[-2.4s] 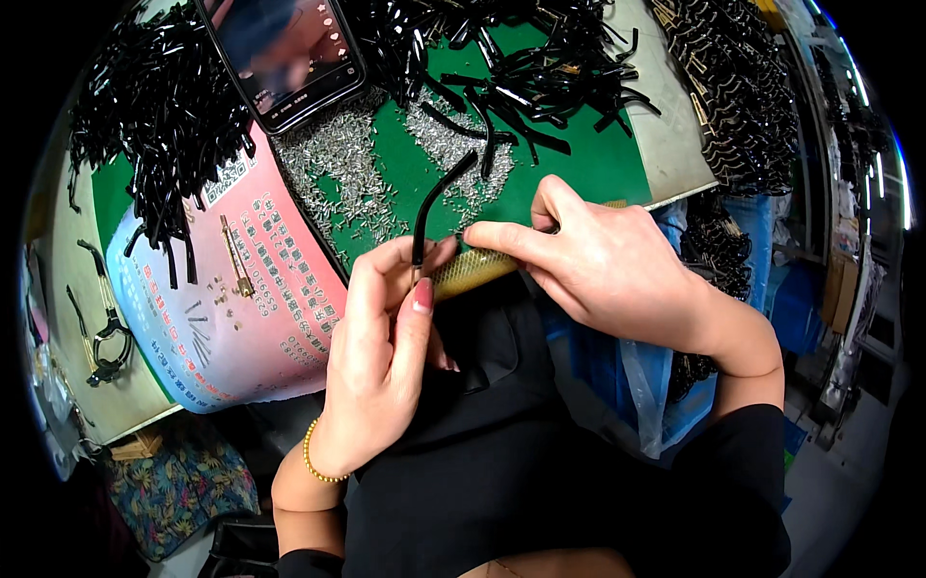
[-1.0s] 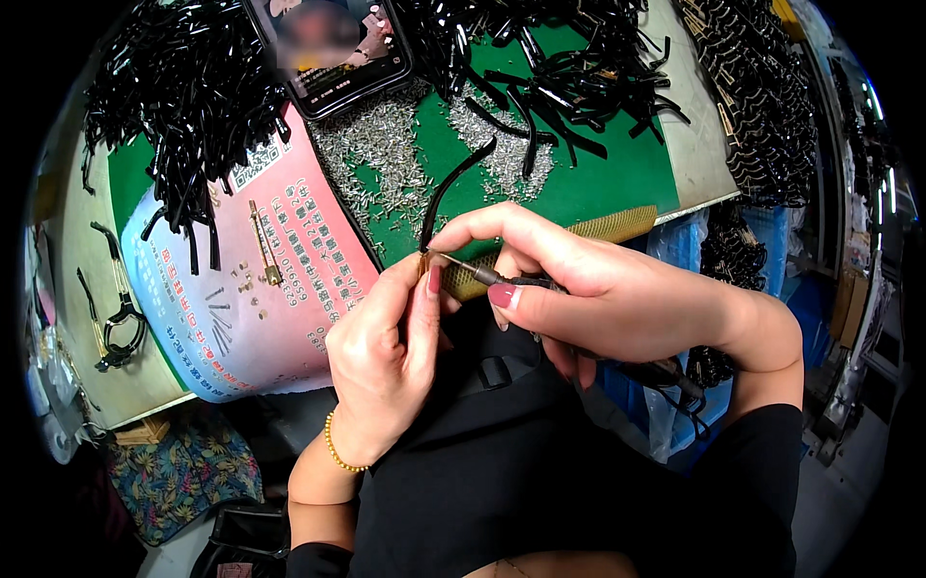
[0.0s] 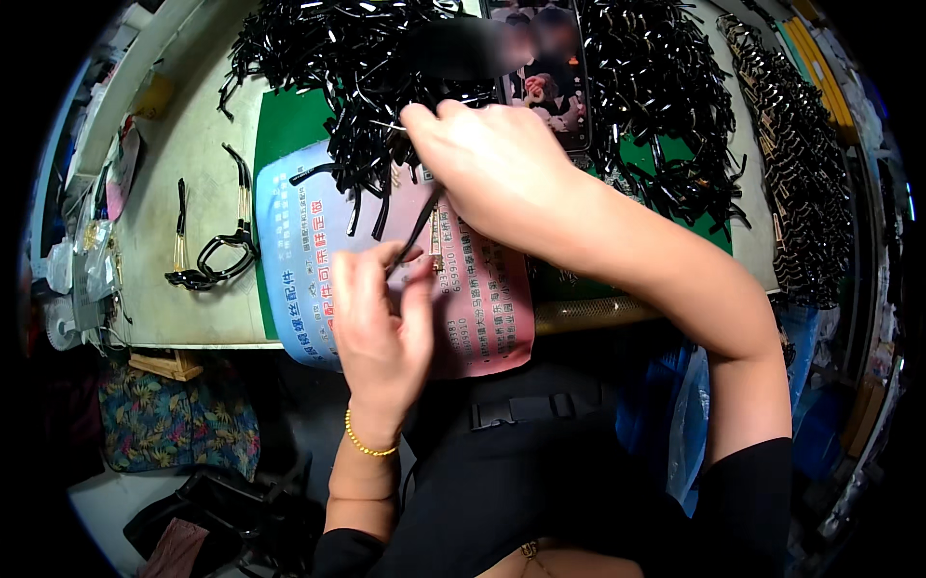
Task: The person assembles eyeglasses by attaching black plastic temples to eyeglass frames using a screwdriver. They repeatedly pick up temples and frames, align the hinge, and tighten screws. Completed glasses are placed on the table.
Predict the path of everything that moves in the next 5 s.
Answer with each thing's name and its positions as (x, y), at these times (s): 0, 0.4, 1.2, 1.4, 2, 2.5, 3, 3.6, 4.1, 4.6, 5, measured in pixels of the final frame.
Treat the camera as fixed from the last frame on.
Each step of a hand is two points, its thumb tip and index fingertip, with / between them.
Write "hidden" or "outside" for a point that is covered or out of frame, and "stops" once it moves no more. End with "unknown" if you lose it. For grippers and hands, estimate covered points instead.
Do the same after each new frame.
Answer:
black electric screwdriver: (498, 201) (406, 134) (651, 331) (626, 354) hidden hidden (638, 306) (670, 352) (655, 42) (528, 332) (545, 322)
black plastic temple: (420, 228) (405, 230) (544, 373) (571, 401) (580, 270) (542, 266) (539, 268) (601, 326) (362, 245) (439, 274) (468, 278)
black plastic temple: hidden hidden (621, 327) (646, 357) (575, 220) (565, 207) (568, 203) (612, 243) (318, 170) (367, 203) (406, 175)
gold metal hinge piece: (435, 238) (479, 269) (567, 333) (582, 355) (566, 312) (553, 277) (551, 278) (568, 285) hidden hidden hidden
black eyeglass frame front: hidden hidden hidden hidden hidden hidden hidden hidden hidden (512, 327) (515, 302)
left hand: (421, 270)/(403, 251) (396, 260)/(383, 256) (524, 347)/(549, 318) (533, 361)/(561, 337) (575, 299)/(577, 296) (548, 294)/(560, 288) (544, 295)/(557, 280) (545, 302)/(565, 268) (389, 223)/(374, 192) (452, 267)/(461, 241) (470, 264)/(479, 244)
right hand: (444, 160)/(437, 134) (470, 181)/(476, 155) (621, 352)/(600, 328) (615, 379)/(613, 349) (655, 306)/(629, 273) (657, 309)/(627, 272) (641, 316)/(610, 264) (623, 337)/(604, 293) (667, 69)/(677, 58) (534, 348)/(532, 320) (635, 314)/(595, 276)

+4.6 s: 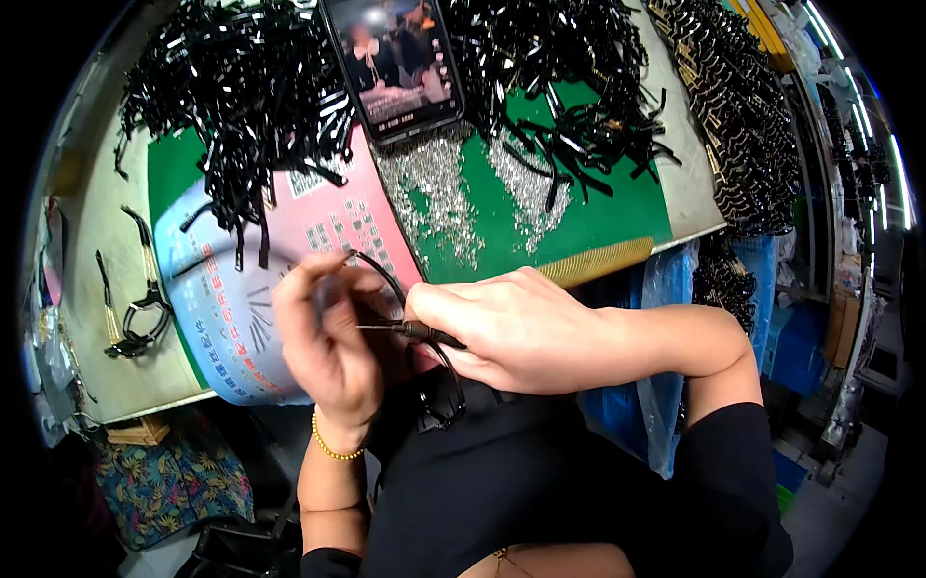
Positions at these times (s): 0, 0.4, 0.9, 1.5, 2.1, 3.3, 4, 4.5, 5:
black electric screwdriver: (431, 334) (449, 318) (470, 299) (493, 279) (475, 272) hidden (542, 270) (591, 269) (589, 272)
black plastic temple: (321, 296) (353, 293) (240, 266) (362, 243) (367, 233) (152, 256) (388, 458) (326, 431) (336, 420)
black plastic temple: (231, 246) (262, 205) (190, 239) (284, 249) (293, 235) (192, 155) (199, 150) (187, 151) (193, 154)
gold metal hinge piece: hidden hidden (272, 241) (363, 267) (367, 262) (277, 165) (276, 159) (282, 142) (270, 147)
black eyeglass frame front: (412, 332) (408, 306) (406, 304) (416, 365) (415, 370) (359, 256) (357, 248) (355, 244) (352, 240)
left hand: (330, 287)/(337, 255) (349, 278)/(358, 252) (293, 247)/(290, 221) (363, 276)/(370, 263) (369, 281)/(369, 282) (180, 293)/(212, 220) (398, 364)/(388, 370) (387, 360)/(364, 362) (373, 350)/(368, 339)
right hand: (443, 348)/(432, 320) (556, 285)/(500, 254) (533, 284)/(481, 256) (504, 305)/(421, 287) (484, 291)/(410, 278) (542, 278)/(502, 258) (533, 301)/(463, 271) (490, 323)/(407, 319) (481, 326)/(407, 322)

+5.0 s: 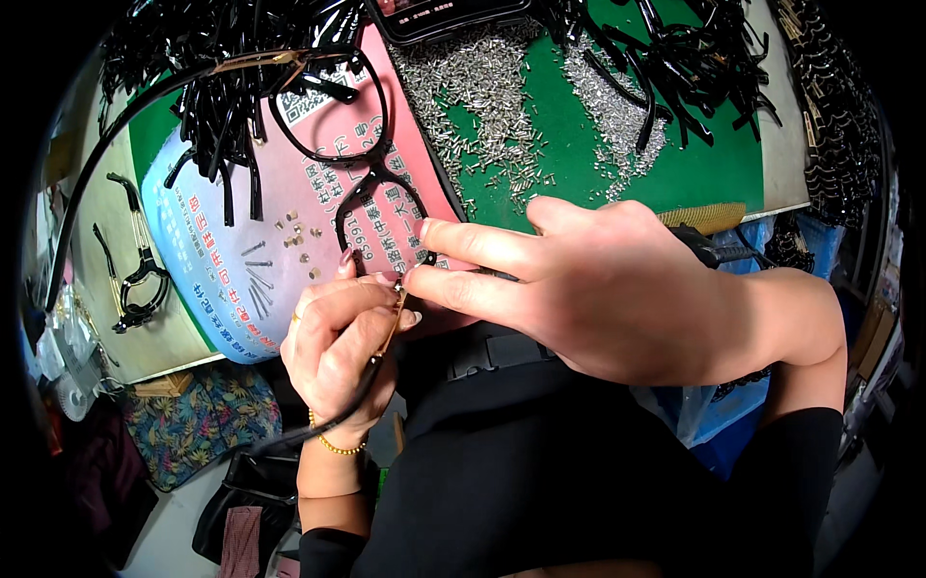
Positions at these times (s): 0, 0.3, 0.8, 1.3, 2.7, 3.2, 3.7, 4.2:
black electric screwdriver: (689, 246) (687, 241) (521, 284) (739, 151) (762, 208) (772, 214) (755, 257) (744, 264)
black plastic temple: (354, 399) (372, 416) (392, 354) hidden hidden hidden hidden hidden
black eyeglass frame front: (376, 168) (379, 164) (296, 221) hidden hidden hidden hidden hidden
black plastic temple: hidden hidden hidden hidden (730, 135) (766, 140) (751, 230) (731, 249)
gold metal hinge piece: hidden hidden hidden hidden hidden hidden (597, 236) (583, 257)
left hand: (404, 304)/(396, 301) (396, 314)/(385, 311) (384, 386)/(345, 375) (157, 266)/(128, 258) (681, 33)/(659, 10) outside (567, 255)/(588, 217) (560, 277)/(569, 256)
right hand: (542, 287)/(448, 278) (506, 277)/(448, 260) (532, 302)/(484, 252) (719, 150)/(728, 122) (732, 163)/(725, 161) (749, 141)/(739, 135) (709, 215)/(731, 209) (692, 251)/(705, 233)

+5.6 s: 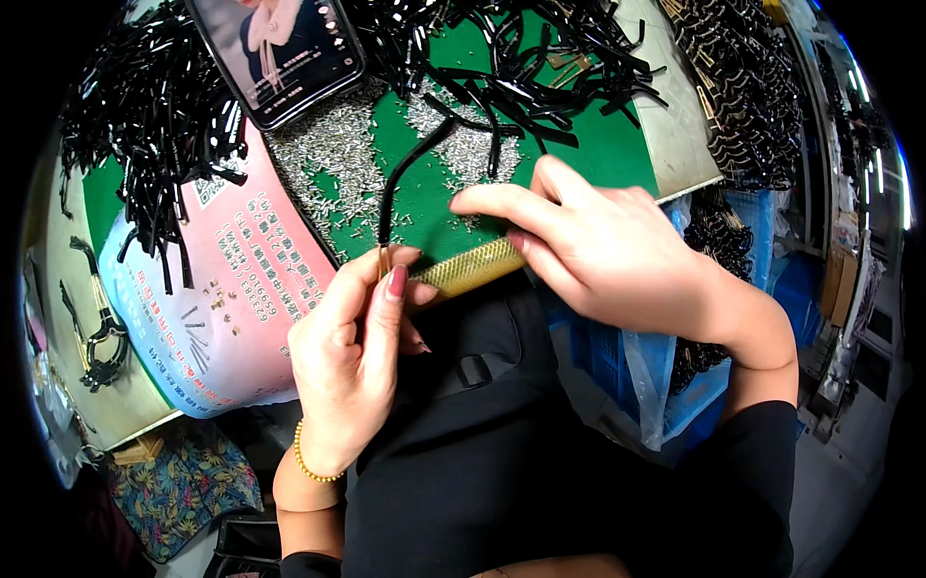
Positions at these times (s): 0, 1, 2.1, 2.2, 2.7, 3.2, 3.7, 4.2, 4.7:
black electric screwdriver: hidden hidden (672, 235) (672, 233) (615, 181) (591, 254) (565, 260) hidden hidden
black plastic temple: (401, 169) (55, 271) hidden hidden hidden (447, 399) (471, 386) (365, 299) (403, 212)
gold metal hinge piece: (385, 263) (93, 297) hidden hidden hidden hidden hidden hidden hidden
black plastic temple: hidden hidden hidden hidden hidden (579, 228) (549, 250) (325, 196) (387, 130)
gold metal hinge piece: hidden hidden hidden hidden (567, 74) (434, 310) (463, 315) (358, 277) (399, 203)
left hand: (394, 276)/(404, 252) (105, 293)/(103, 267) (538, 76)/(539, 63) (539, 65)/(535, 53) (551, 102)/(578, 39) (443, 338)/(448, 307) (460, 330)/(467, 305) (365, 298)/(375, 274) (400, 233)/(414, 209)
right hand: (530, 248)/(472, 203) (253, 196)/(219, 170) (630, 207)/(621, 187) (638, 207)/(610, 180) (597, 180)/(605, 178) (483, 296)/(495, 265) (476, 301)/(483, 271) (541, 248)/(504, 207) (539, 255)/(474, 212)

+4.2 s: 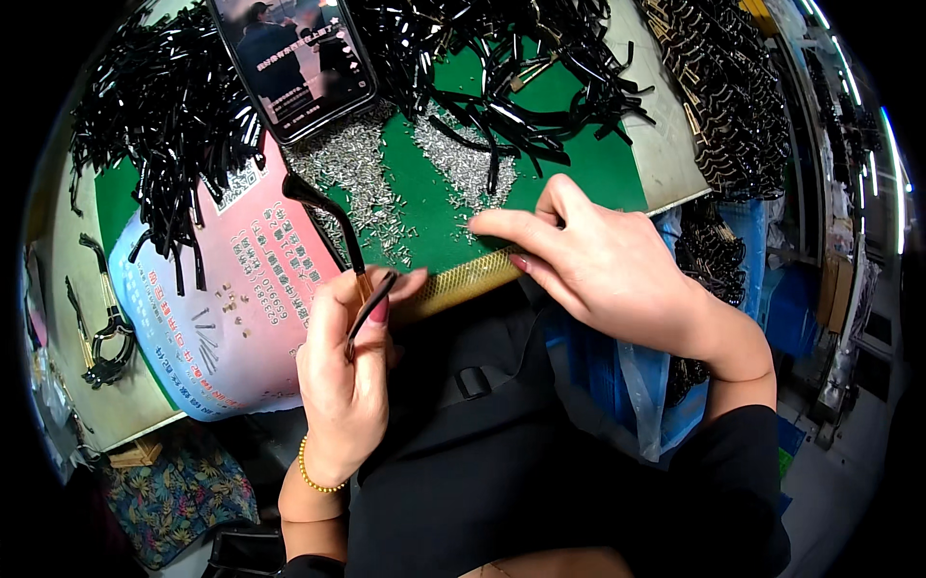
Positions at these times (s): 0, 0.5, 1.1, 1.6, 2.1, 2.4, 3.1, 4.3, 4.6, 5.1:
black electric screwdriver: hidden hidden hidden (496, 275) (565, 347) hidden hidden hidden (486, 272) (428, 275)
black plastic temple: (369, 306) (406, 225) (425, 278) (337, 276) (428, 294) (354, 320) (183, 384) (172, 279) (276, 257) (291, 263)
black plastic temple: (333, 210) (389, 150) (405, 185) (344, 181) (398, 214) (252, 240) (118, 373) (117, 282) (209, 250) (222, 259)
gold metal hinge piece: (363, 286) (400, 217) (416, 269) (363, 268) (383, 274) (322, 292) (186, 339) (195, 256) (217, 255) (256, 253)
black eyeglass frame front: hidden hidden hidden hidden hidden hidden (339, 290) (327, 306) (352, 376) (353, 374)
left hand: (369, 305)/(379, 283) (403, 244)/(416, 223) (416, 286)/(430, 260) (364, 285)/(385, 258) (376, 295)/(373, 253) (302, 299)/(294, 263) (198, 337)/(176, 288) (213, 262)/(206, 229) (284, 277)/(283, 247) (295, 282)/(302, 259)
right hand: (533, 259)/(498, 221) (532, 266)/(471, 225) (525, 244)/(476, 212) (488, 274)/(430, 229) (460, 307)/(432, 261) (478, 236)/(462, 172) (410, 313)/(378, 279) (510, 264)/(429, 230) (483, 300)/(386, 272) (452, 301)/(359, 292)

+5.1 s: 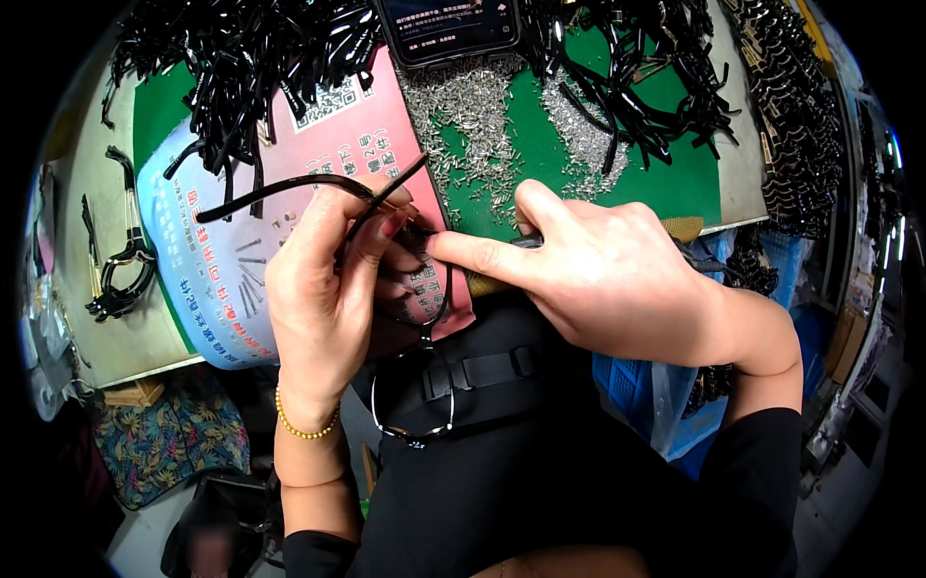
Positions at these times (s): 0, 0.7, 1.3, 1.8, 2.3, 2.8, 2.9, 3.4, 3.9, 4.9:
black electric screwdriver: (530, 241) (521, 239) (516, 245) (671, 214) (637, 219) (606, 224) (619, 223) (642, 240) (665, 258) (674, 255)
black plastic temple: (379, 199) (383, 182) (387, 176) (404, 183) (156, 208) (197, 332) (214, 344) (317, 403) (345, 448) (337, 422)
gold metal hinge piece: hidden hidden hidden hidden hidden (277, 291) (294, 294) (395, 312) (392, 317) (384, 325)
black plastic temple: (287, 184) (300, 145) (302, 151) (322, 150) (222, 87) (222, 87) (222, 87) (171, 72) (150, 80) (153, 85)
gold metal hinge piece: (331, 183) (397, 194) (399, 196) (411, 196) (326, 103) (326, 103) (326, 103) (280, 65) stops
black eyeglass frame front: (425, 335) (431, 336) (432, 335) (435, 335) (379, 227) (379, 227) (379, 227) (369, 176) (369, 178) (376, 173)
left hand: (381, 222)/(392, 197) (396, 217)/(396, 210) (391, 216)/(398, 205) (386, 213)/(399, 202) (178, 212)/(204, 134) (275, 297)/(273, 282) (325, 353)/(316, 354) (402, 318)/(383, 316) (404, 314)/(393, 310) (392, 310)/(381, 302)
right hand: (544, 273)/(453, 245) (527, 258)/(437, 230) (523, 260)/(435, 226) (485, 237)/(451, 191) (612, 248)/(558, 204) (602, 243)/(540, 190) (607, 247)/(543, 186) (527, 297)/(437, 277) (524, 296)/(434, 280) (515, 299)/(436, 278)

